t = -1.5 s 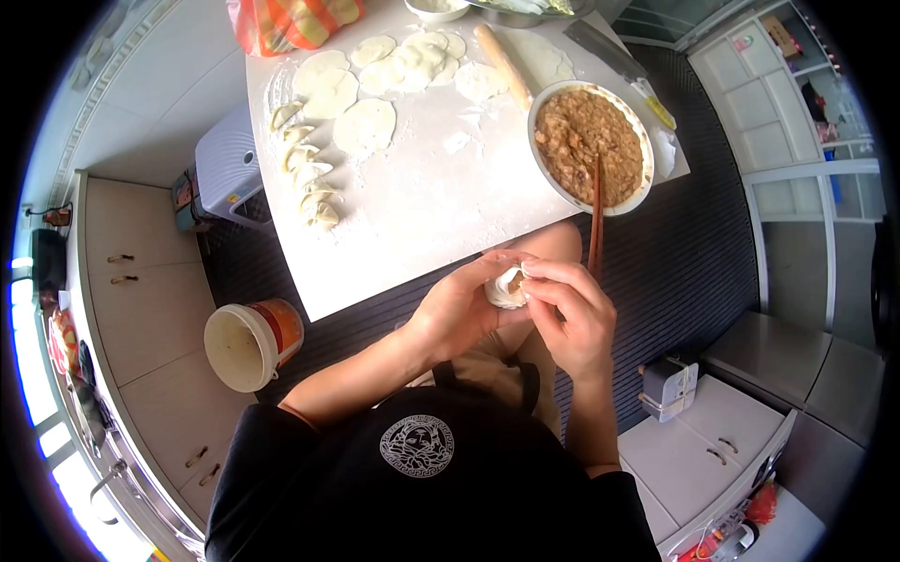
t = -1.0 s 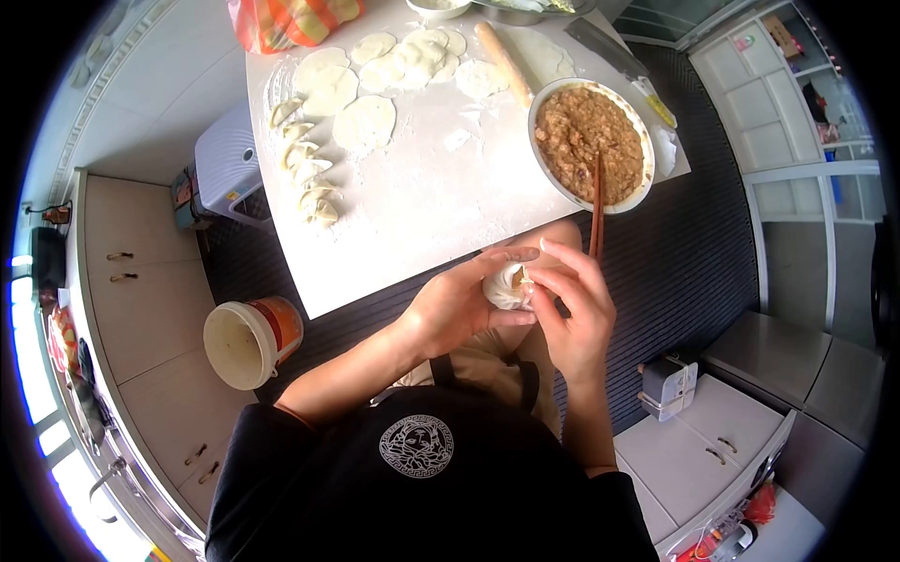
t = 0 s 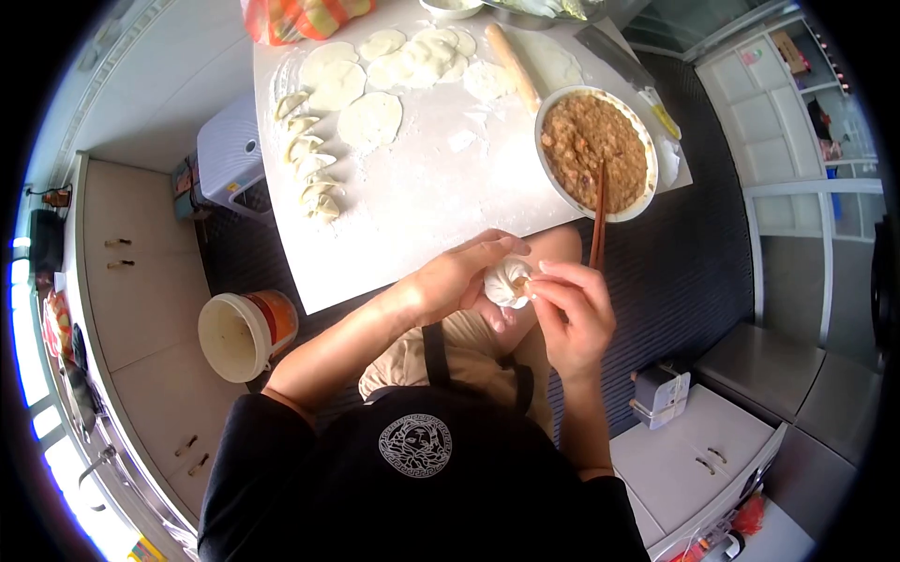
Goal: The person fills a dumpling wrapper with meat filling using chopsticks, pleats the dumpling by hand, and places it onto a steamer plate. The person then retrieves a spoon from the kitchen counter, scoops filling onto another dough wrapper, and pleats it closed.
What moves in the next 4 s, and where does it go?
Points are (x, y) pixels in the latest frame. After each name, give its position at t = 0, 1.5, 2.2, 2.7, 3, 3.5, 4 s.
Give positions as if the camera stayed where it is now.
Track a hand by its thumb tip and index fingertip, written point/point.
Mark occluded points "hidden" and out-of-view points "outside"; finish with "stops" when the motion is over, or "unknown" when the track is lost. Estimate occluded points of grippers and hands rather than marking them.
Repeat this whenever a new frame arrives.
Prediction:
round pleated dumpling: (508, 282) (507, 287) (505, 286) (499, 302) (499, 311) (505, 283) (492, 301)
left hand: (501, 235)/(533, 257) (502, 220)/(538, 262) (498, 219)/(532, 274) (515, 230)/(531, 297) (540, 235)/(529, 318) (495, 199)/(539, 264) (513, 216)/(535, 302)
right hand: (535, 289)/(539, 280) (534, 298)/(534, 291) (531, 296)/(537, 279) (527, 307)/(522, 297) (527, 311)/(521, 298) (532, 286)/(536, 279) (518, 301)/(513, 289)

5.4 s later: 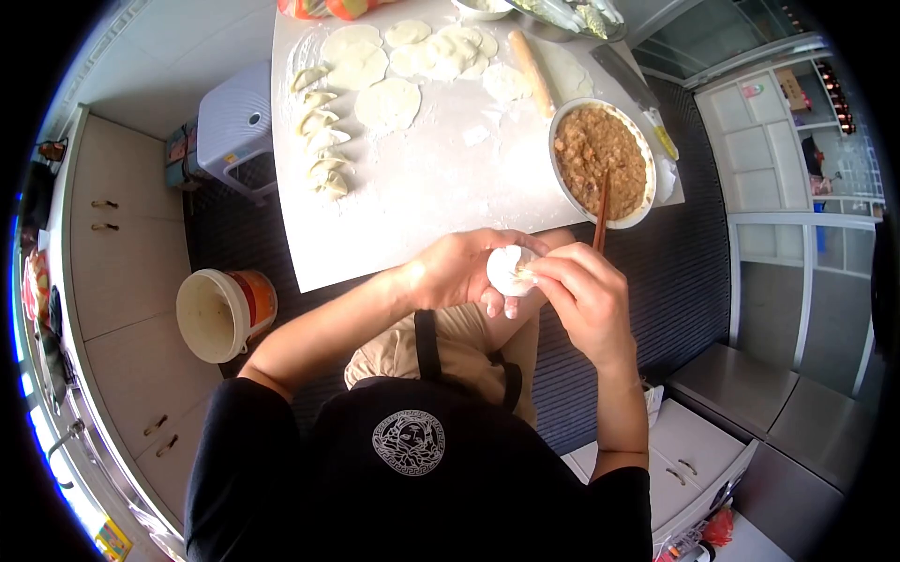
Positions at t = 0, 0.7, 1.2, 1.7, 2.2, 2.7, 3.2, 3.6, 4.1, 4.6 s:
round pleated dumpling: (512, 270) (497, 287) (496, 288) (493, 289) (511, 258) (506, 239) (508, 241) (516, 244) (527, 256) (532, 266)
left hand: (511, 227)/(544, 255) (515, 227)/(536, 281) (511, 214)/(543, 278) (525, 205)/(537, 295) (503, 180)/(553, 238) (480, 190)/(536, 198) (507, 232)/(535, 199) (492, 191)/(550, 204) (507, 191)/(565, 223) (513, 189)/(576, 233)
right hand: (539, 277)/(539, 268) (527, 290)/(523, 274) (522, 292)/(510, 272) (518, 294)/(518, 288) (550, 264)/(552, 248) (523, 249)/(529, 239) (547, 246)/(544, 223) (539, 259)/(538, 239) (549, 271)/(549, 252) (550, 279)/(558, 267)

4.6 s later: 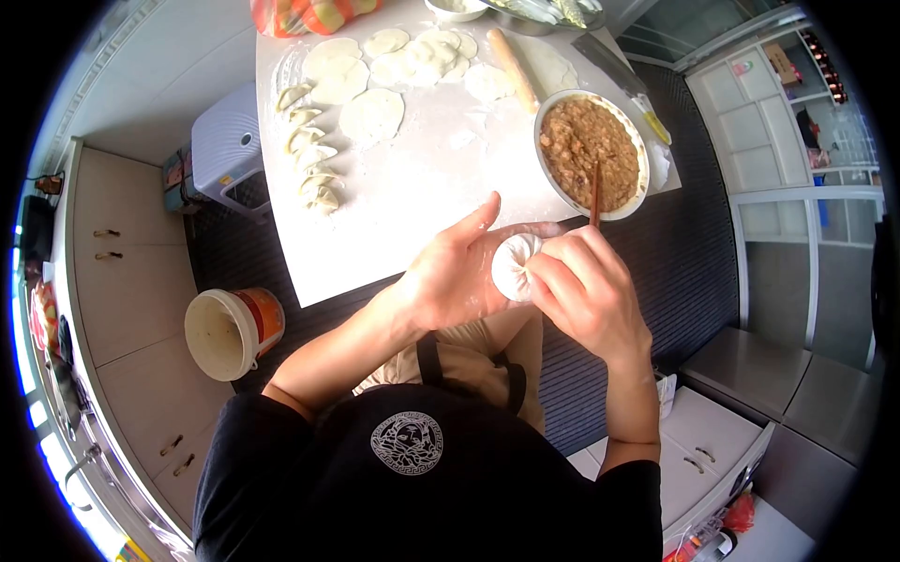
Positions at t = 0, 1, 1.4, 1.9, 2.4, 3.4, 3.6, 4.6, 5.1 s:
round pleated dumpling: (517, 267) (513, 257) (505, 245) (496, 299) (461, 384) (542, 0) (570, 10) outside (534, 0)
left hand: (492, 191)/(561, 230) (503, 215)/(549, 216) (464, 193)/(532, 198) (463, 257)/(530, 253) (421, 362)/(477, 355) outside outside outside outside
right hand: (537, 279)/(544, 266) (566, 281)/(555, 255) (514, 282)/(574, 212) (494, 356)/(568, 300) (445, 423)/(493, 390) (583, 13)/(537, 17) (578, 9)/(532, 5) outside (541, 6)/outside

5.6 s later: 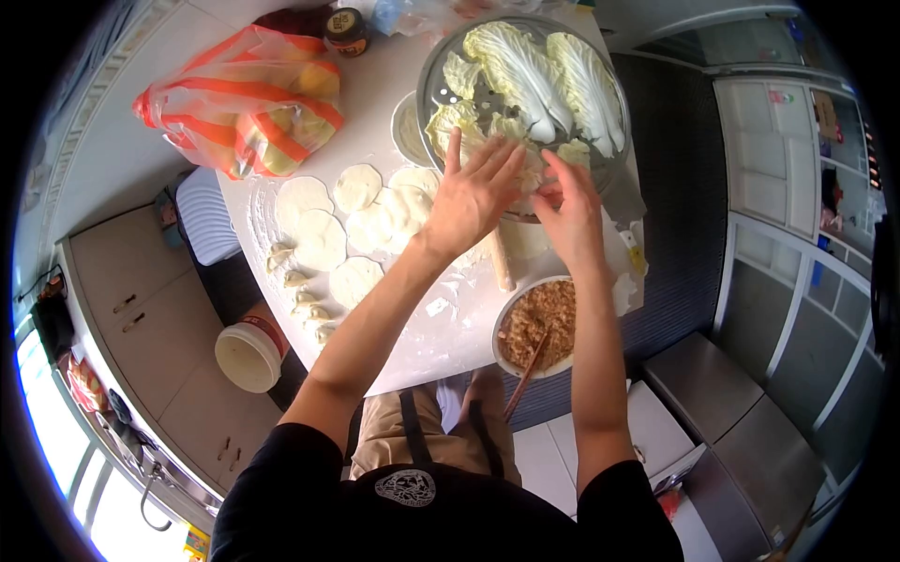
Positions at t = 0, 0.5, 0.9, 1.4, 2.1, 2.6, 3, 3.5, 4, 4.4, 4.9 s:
flat round dough wrapper: (356, 282) (356, 282) (359, 281) (349, 293) (418, 430) (399, 511) (398, 517) (340, 513) outside outside outside
pair of reddish-brown wooden chopsticks: (526, 377) (526, 377) (526, 377) (526, 377) (526, 377) (505, 397) (481, 419) (436, 458) outside (248, 561) outside
left hand: (513, 194)/(522, 147) (379, 292)/(373, 268) (342, 302)/(328, 282) (352, 333)/(360, 320) (381, 441)/(407, 409) (378, 528)/(376, 508) (382, 532)/(376, 526) (327, 526)/(318, 522) outside outside outside
right hand: (536, 196)/(546, 155) (469, 273)/(484, 280) (380, 287)/(383, 276) (357, 295)/(359, 282) (512, 423)/(502, 414) (503, 413)/(506, 408) (577, 422)/(578, 413) (434, 518)/(440, 498) outside outside outside

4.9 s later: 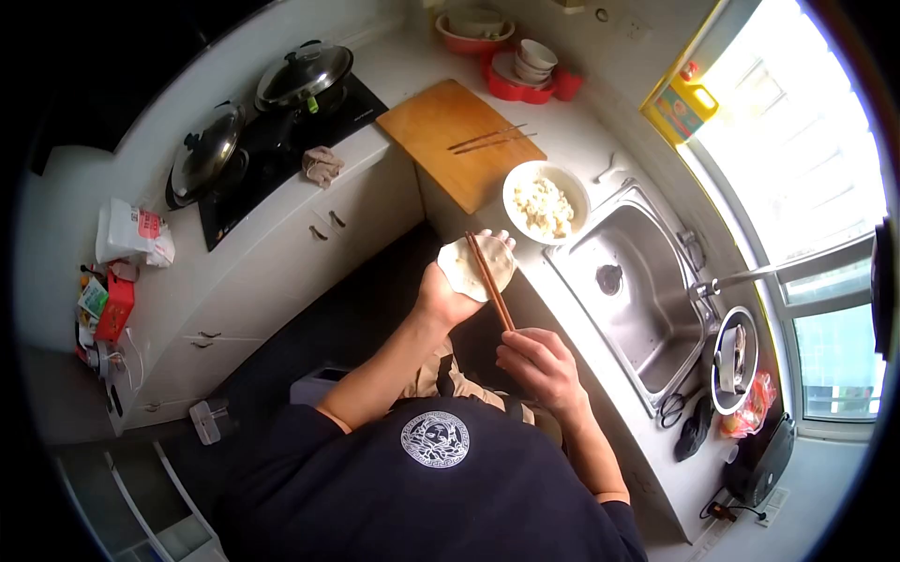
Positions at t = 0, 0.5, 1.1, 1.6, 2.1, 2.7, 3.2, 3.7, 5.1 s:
flat round dough wrapper: (474, 267) (385, 91) (376, 81) (394, 78) (387, 77) (396, 76) (395, 81) (436, 102) outside
pair of reddish-brown wooden chopsticks: (491, 285) (483, 104) (449, 99) (448, 101) (448, 101) (448, 101) (448, 101) (448, 101) hidden
long-handled metal spoon: hidden hidden hidden outside outside outside outside (580, 64) outside
left hand: (462, 241)/(490, 227) (376, 80)/(391, 69) (368, 70)/(382, 64) (385, 67)/(402, 61) (376, 65)/(395, 59) (385, 63)/(405, 58) (387, 68)/(407, 64) (434, 83)/(460, 84) outside
right hand: (511, 364)/(510, 350) (478, 135)/(476, 123) (436, 125)/(433, 118) outside outside outside outside (652, 96)/(644, 93) outside

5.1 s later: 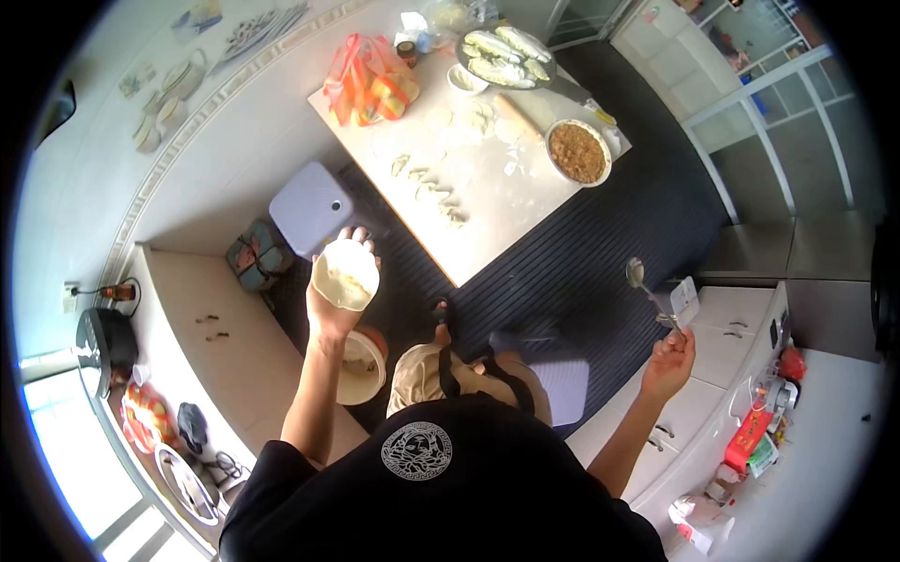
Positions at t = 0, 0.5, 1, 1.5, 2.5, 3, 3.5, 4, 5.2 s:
flat round dough wrapper: (346, 274) (349, 259) (354, 250) (460, 186) (532, 174) (530, 210) (537, 212) (546, 182) (581, 154)
long-handled metal spoon: (652, 295) (643, 235) (648, 192) (658, 125) (637, 151) (655, 183) (619, 160) (606, 157) (605, 155)
left hand: (316, 256)/(346, 229) (332, 246)/(346, 221) (332, 240)/(346, 213) (439, 177)/(446, 152) (523, 165)/(526, 149) (521, 205)/(530, 188) (525, 206)/(537, 194) (533, 173)/(541, 161) (569, 140)/(581, 135)
right hand: (694, 341)/(684, 327) (704, 272)/(690, 258) (701, 225)/(687, 212) (699, 137)/(685, 131) (663, 162)/(655, 158) (670, 191)/(664, 183) (624, 166)/(622, 161) (620, 158)/(613, 158) (624, 181)/(620, 176)

